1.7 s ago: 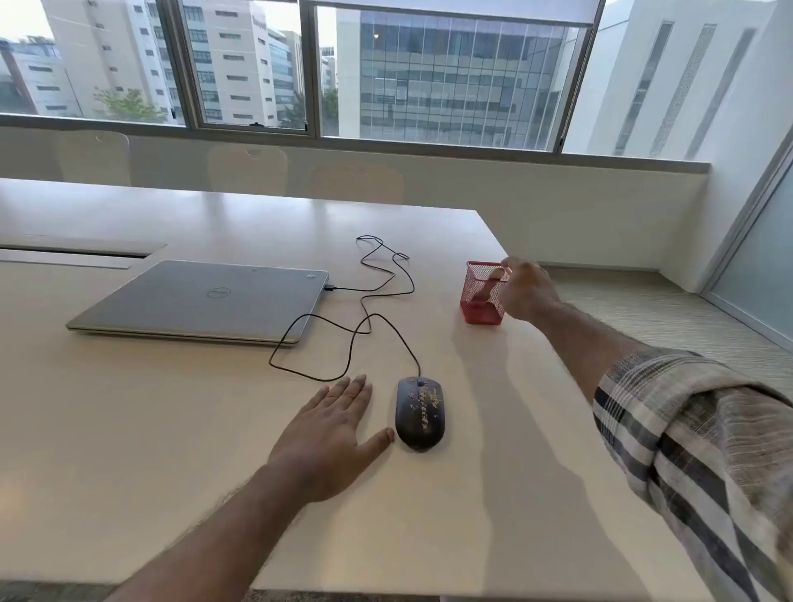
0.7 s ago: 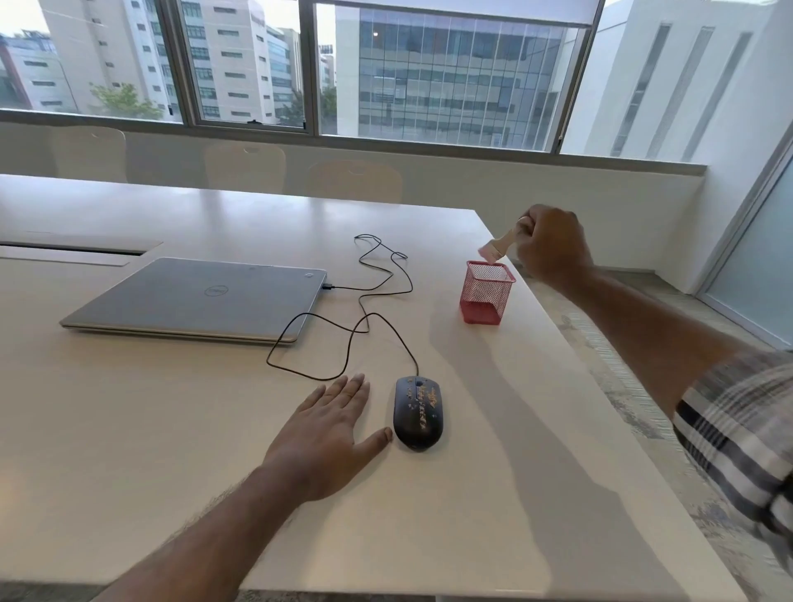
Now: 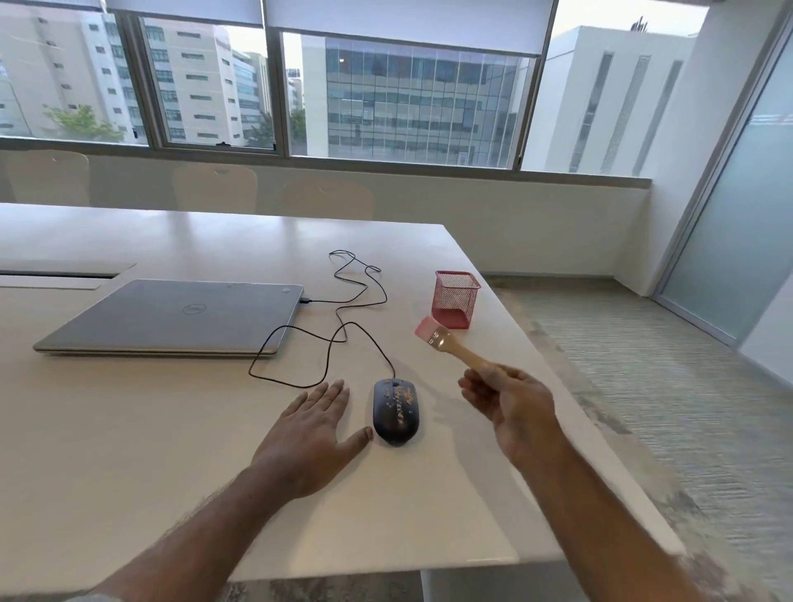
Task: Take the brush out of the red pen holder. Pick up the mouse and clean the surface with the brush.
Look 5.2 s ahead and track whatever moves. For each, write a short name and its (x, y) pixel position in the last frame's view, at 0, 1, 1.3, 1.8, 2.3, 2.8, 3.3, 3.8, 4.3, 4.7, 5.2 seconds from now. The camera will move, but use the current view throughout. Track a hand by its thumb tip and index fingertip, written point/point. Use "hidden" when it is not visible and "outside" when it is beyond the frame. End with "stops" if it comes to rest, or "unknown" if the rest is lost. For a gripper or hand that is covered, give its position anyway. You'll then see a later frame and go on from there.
wooden brush with pink bristles: (461, 353) (448, 367) (435, 364) (437, 367) (458, 389) (492, 456) (478, 559) outside outside outside outside
black wired mouse: (395, 411) (395, 411) (396, 409) (400, 412) (416, 444) (449, 529) outside outside outside outside outside
left hand: (367, 424)/(345, 376) (398, 452)/(370, 368) (406, 450)/(382, 371) (416, 455)/(384, 381) (429, 494)/(386, 393) outside/(403, 447) outside/(390, 535) outside outside outside outside
right hand: (478, 370)/(475, 369) (449, 397)/(432, 399) (438, 395)/(423, 403) (442, 401)/(422, 408) (466, 431)/(446, 443) (506, 501)/(491, 524) outside outside outside outside outside

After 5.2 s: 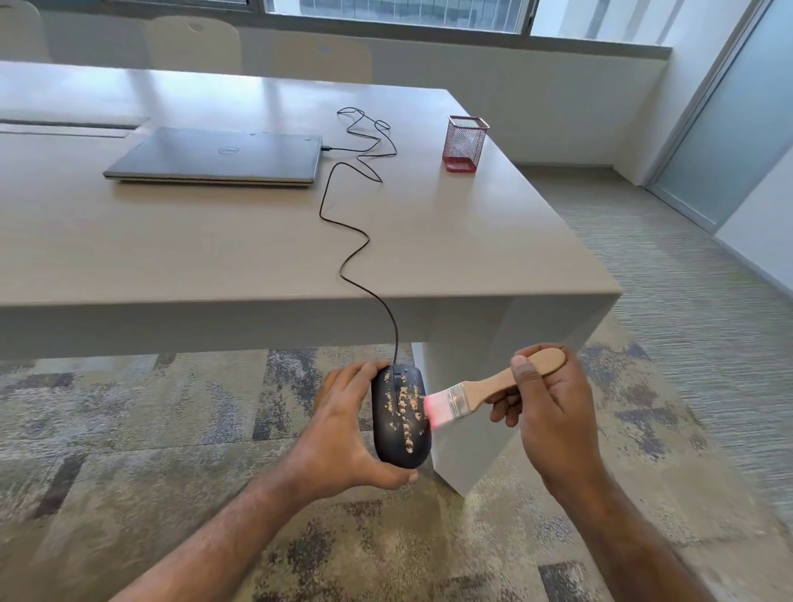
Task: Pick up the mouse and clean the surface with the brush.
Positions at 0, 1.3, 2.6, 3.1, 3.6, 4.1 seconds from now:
wooden brush with pink bristles: (491, 387) (452, 343) (448, 345) (466, 352) (449, 363) (467, 365)
black wired mouse: (401, 416) (391, 427) (392, 423) (381, 419) (387, 419) (391, 421)
left hand: (413, 478)/(391, 360) (401, 493)/(386, 369) (396, 487)/(386, 368) (389, 484)/(377, 369) (394, 485)/(381, 366) (399, 485)/(384, 367)
right hand: (519, 357)/(515, 360) (473, 313)/(473, 320) (473, 313)/(472, 318) (493, 324)/(490, 328) (479, 330)/(475, 334) (492, 332)/(491, 339)

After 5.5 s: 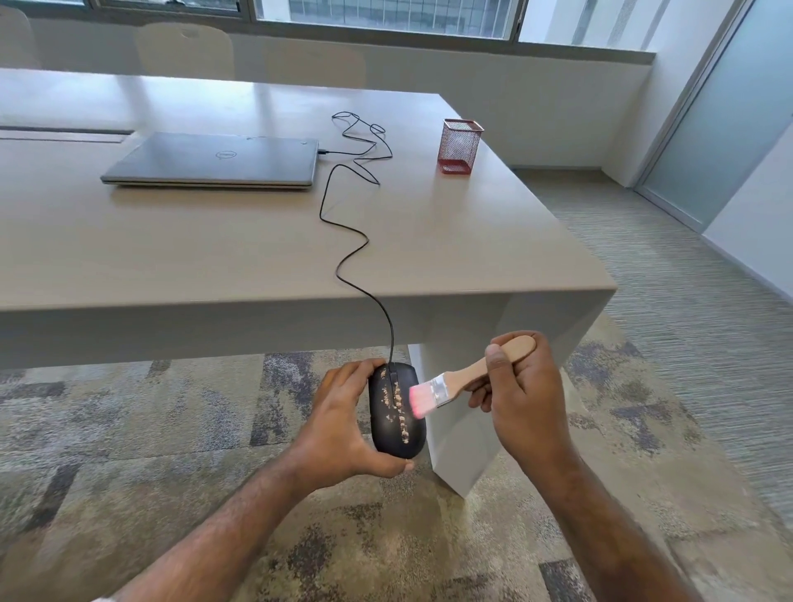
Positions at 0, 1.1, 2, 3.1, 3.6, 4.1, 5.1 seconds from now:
wooden brush with pink bristles: (468, 375) (457, 388) (475, 373) (484, 357) (480, 361) (470, 353) (490, 366)
black wired mouse: (396, 410) (394, 407) (403, 413) (408, 415) (407, 417) (415, 420) (409, 404)
left hand: (411, 468)/(384, 357) (412, 463)/(384, 358) (415, 471)/(392, 360) (417, 473)/(400, 362) (417, 477)/(401, 366) (422, 480)/(406, 368) (420, 458)/(397, 355)
right hand: (493, 344)/(492, 350) (480, 355)/(482, 360) (494, 338)/(495, 343) (504, 327)/(505, 331) (507, 336)/(504, 339) (493, 325)/(493, 330) (517, 340)/(514, 342)

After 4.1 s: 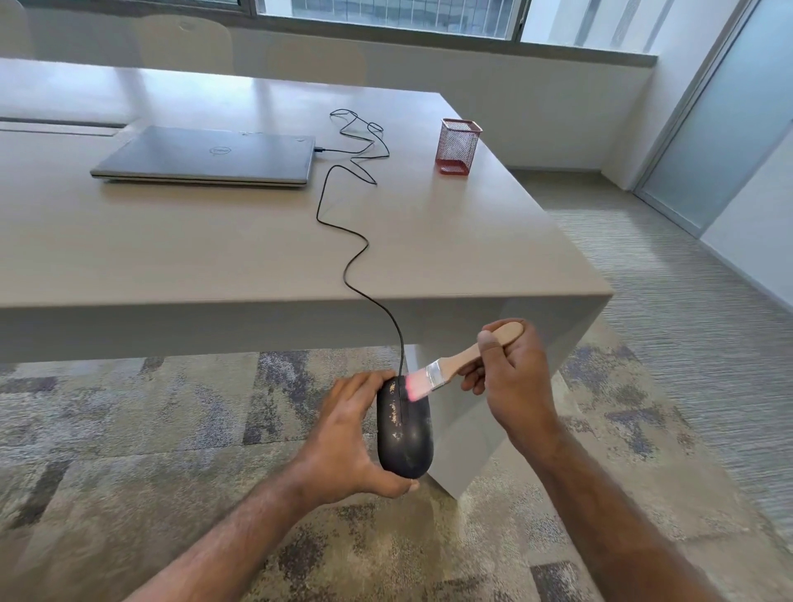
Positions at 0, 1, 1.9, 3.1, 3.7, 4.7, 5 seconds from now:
wooden brush with pink bristles: (462, 359) (483, 373) (471, 392) (453, 383) (424, 405) (437, 397) (454, 378)
black wired mouse: (405, 427) (400, 410) (392, 404) (412, 411) (413, 414) (421, 422) (424, 421)
left hand: (411, 488)/(397, 373) (409, 466)/(388, 359) (407, 462)/(382, 359) (428, 462)/(396, 364) (433, 464)/(400, 363) (435, 473)/(403, 368) (441, 475)/(404, 366)
right hand: (486, 330)/(486, 336) (510, 347)/(507, 348) (500, 366)/(498, 366) (473, 356)/(471, 355) (433, 382)/(434, 381) (447, 372)/(450, 373) (464, 354)/(466, 354)

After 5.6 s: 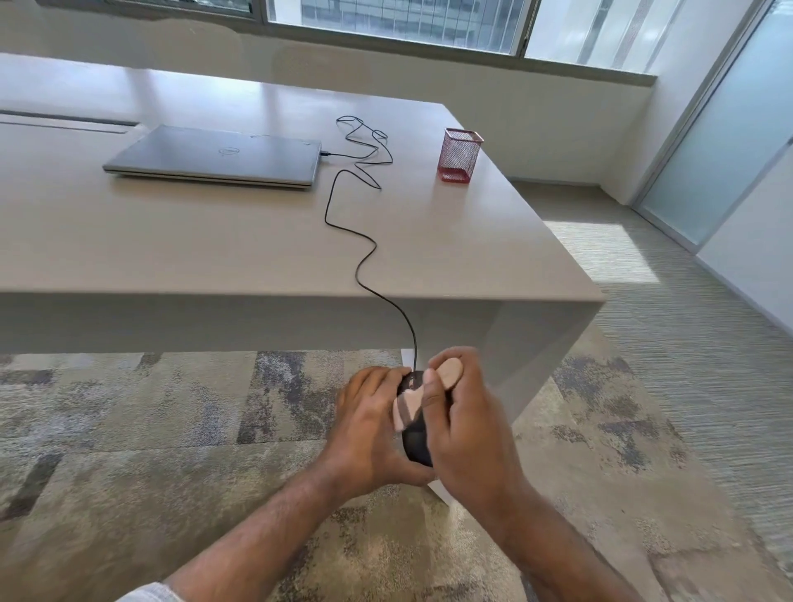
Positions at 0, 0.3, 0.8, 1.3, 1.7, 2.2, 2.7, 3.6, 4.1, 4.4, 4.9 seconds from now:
wooden brush with pink bristles: (420, 396) (455, 361) (443, 373) (428, 375) (422, 386) (421, 385) (414, 412) (489, 373) (535, 376) (507, 382) (470, 385)
black wired mouse: (416, 427) (423, 420) (420, 421) (410, 418) (401, 417) (394, 410) (391, 407) (408, 391) (434, 391) (448, 394) (428, 391)
left hand: (441, 469)/(412, 372) (437, 473)/(403, 364) (431, 474)/(404, 369) (423, 470)/(396, 367) (412, 466)/(386, 369) (406, 458)/(381, 363) (406, 458)/(379, 364) (431, 434)/(389, 352) (455, 434)/(412, 354) (469, 435)/(423, 353) (448, 432)/(411, 355)
right hand: (426, 372)/(430, 372) (471, 338)/(473, 338) (462, 347)/(464, 349) (443, 351)/(443, 351) (437, 363)/(437, 363) (432, 371)/(434, 367) (421, 399)/(419, 407) (503, 367)/(492, 366) (550, 368)/(536, 366) (511, 384)/(496, 374) (473, 379)/(466, 386)

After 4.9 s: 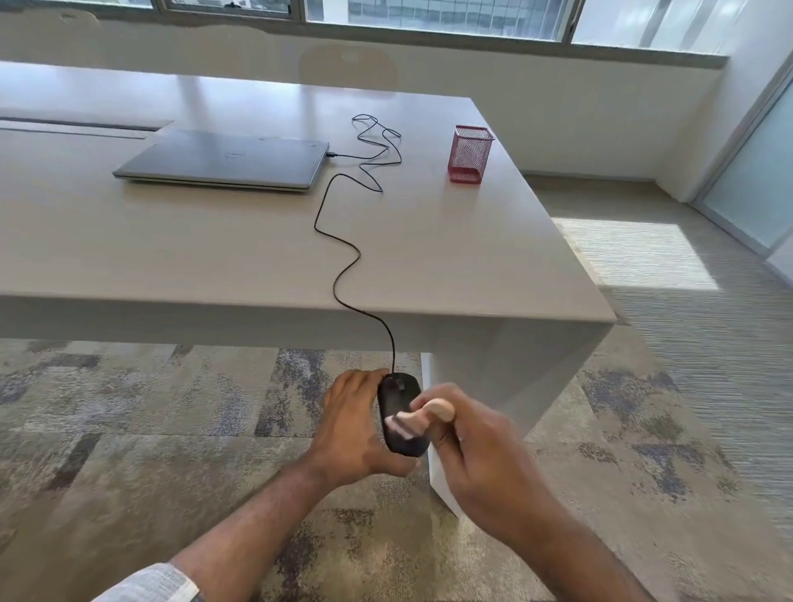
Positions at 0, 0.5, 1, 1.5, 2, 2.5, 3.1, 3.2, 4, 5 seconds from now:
wooden brush with pink bristles: (416, 421) (448, 375) (421, 396) (424, 391) (424, 393) (425, 395) (429, 408) (429, 405) (392, 389) (397, 389)
black wired mouse: (401, 412) (381, 414) (385, 418) (386, 415) (390, 415) (388, 416) (388, 419) (382, 414) (372, 434) (364, 430)
left hand: (416, 460)/(390, 371) (390, 467)/(376, 367) (398, 482)/(382, 368) (383, 410)/(377, 369) (392, 416)/(372, 378) (385, 413)/(366, 389) (412, 465)/(384, 384) (401, 458)/(372, 383) (369, 466)/(363, 403) (372, 471)/(360, 406)
right hand: (418, 415)/(414, 420) (471, 365)/(457, 364) (442, 397)/(431, 387) (444, 393)/(433, 379) (444, 393)/(433, 382) (444, 395)/(432, 384) (433, 400)/(419, 394) (435, 399)/(423, 394) (414, 352)/(410, 371) (402, 374)/(404, 377)

